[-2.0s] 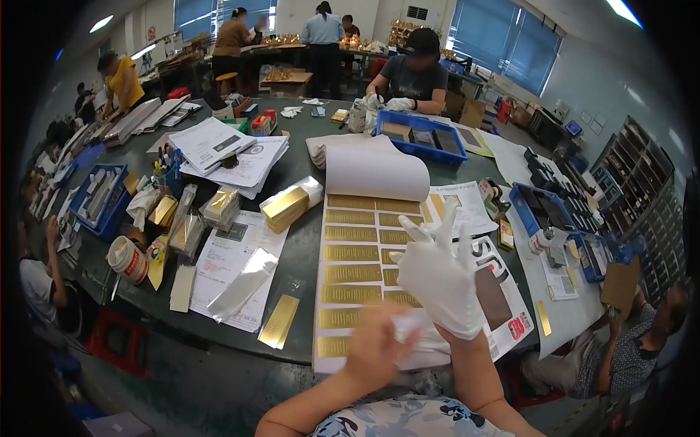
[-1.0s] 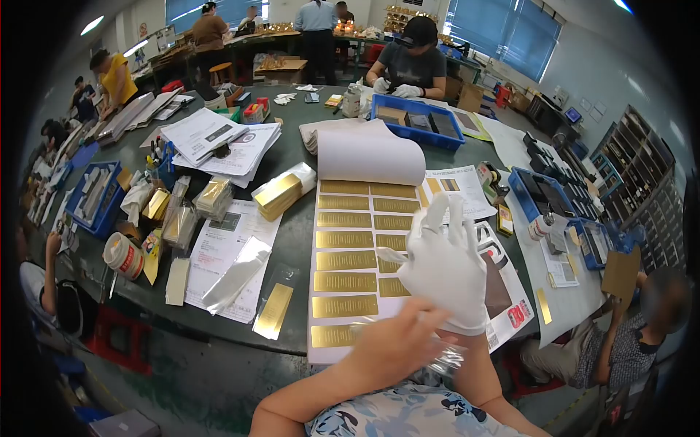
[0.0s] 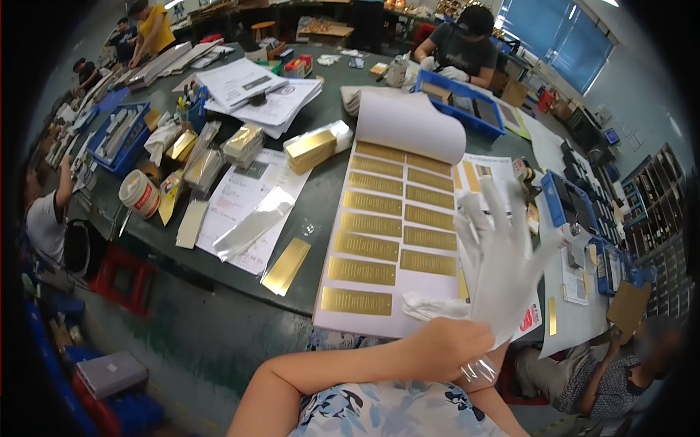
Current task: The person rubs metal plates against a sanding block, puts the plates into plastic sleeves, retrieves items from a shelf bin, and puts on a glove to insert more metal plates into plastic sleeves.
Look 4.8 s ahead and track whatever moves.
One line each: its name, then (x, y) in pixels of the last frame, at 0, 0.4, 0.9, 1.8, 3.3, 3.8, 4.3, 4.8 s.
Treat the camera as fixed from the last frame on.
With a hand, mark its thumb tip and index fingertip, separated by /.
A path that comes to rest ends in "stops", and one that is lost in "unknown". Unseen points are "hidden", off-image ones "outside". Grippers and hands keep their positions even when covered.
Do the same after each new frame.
gold metal plate: (357, 302) (357, 302) (357, 302) (381, 303) (473, 294) (509, 271) (513, 263) (509, 263)
clear plastic sleeve: (475, 368) (342, 303) (476, 343) (347, 300) (447, 330) (466, 360) (478, 364) (478, 363)
left hand: (468, 358)/(478, 347) (353, 310)/(354, 284) (483, 342)/(487, 327) (356, 304)/(357, 291) (447, 326)/(459, 293) (472, 355)/(492, 337) stops
right hand: (527, 245)/(509, 190) (495, 296)/(499, 264) (501, 260)/(552, 236) (445, 306)/(444, 307) (464, 319)/(456, 312) (520, 281)/(522, 278) stops

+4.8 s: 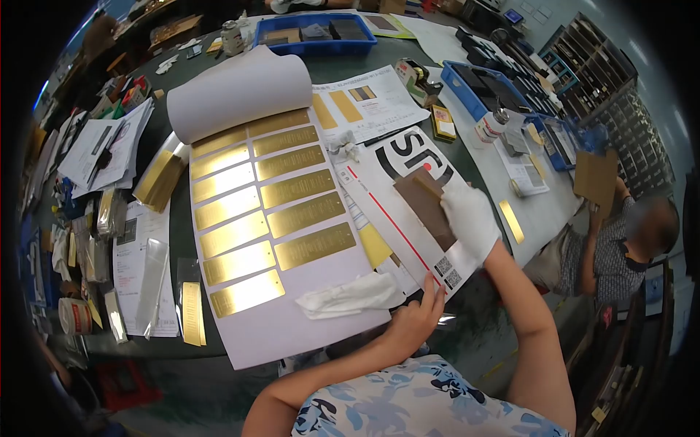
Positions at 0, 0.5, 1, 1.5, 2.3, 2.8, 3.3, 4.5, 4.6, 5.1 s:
gold metal plate: (431, 187) (435, 185) (450, 220) (416, 188) (316, 291) (419, 310) (358, 316) (363, 321) (368, 327) (370, 281)
clear plastic sleeve: (440, 320) (443, 321) (447, 319) (446, 322) (293, 361) (300, 357) (319, 331) (316, 351) (315, 356) (273, 344)
left hand: (424, 311)/(439, 286) (427, 309)/(440, 288) (429, 309)/(438, 287) (429, 309)/(438, 287) (319, 343)/(325, 316) (319, 338)/(322, 314) (374, 367)/(353, 298) (330, 350)/(337, 322) (334, 352)/(344, 329) (278, 328)/(296, 306)
right hand: (449, 206)/(451, 207) (448, 191)/(453, 189) (459, 234)/(464, 232) (429, 198)/(435, 197) (357, 302)/(343, 289) (444, 323)/(444, 315) (379, 349)/(357, 328) (390, 276)/(390, 264) (391, 294)/(389, 278) (409, 279)/(403, 264)

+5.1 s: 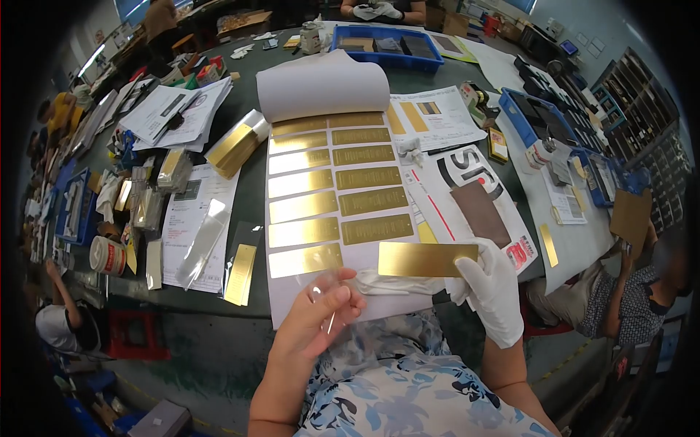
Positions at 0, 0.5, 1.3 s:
gold metal plate: (427, 259) (415, 288) (447, 268)
clear plastic sleeve: (327, 303) (349, 302) (366, 302)
left hand: (338, 286)/(355, 274) (360, 296)/(364, 286) (370, 308)/(370, 307)
right hand: (460, 260)/(455, 250) (455, 279)/(441, 270) (490, 256)/(496, 229)

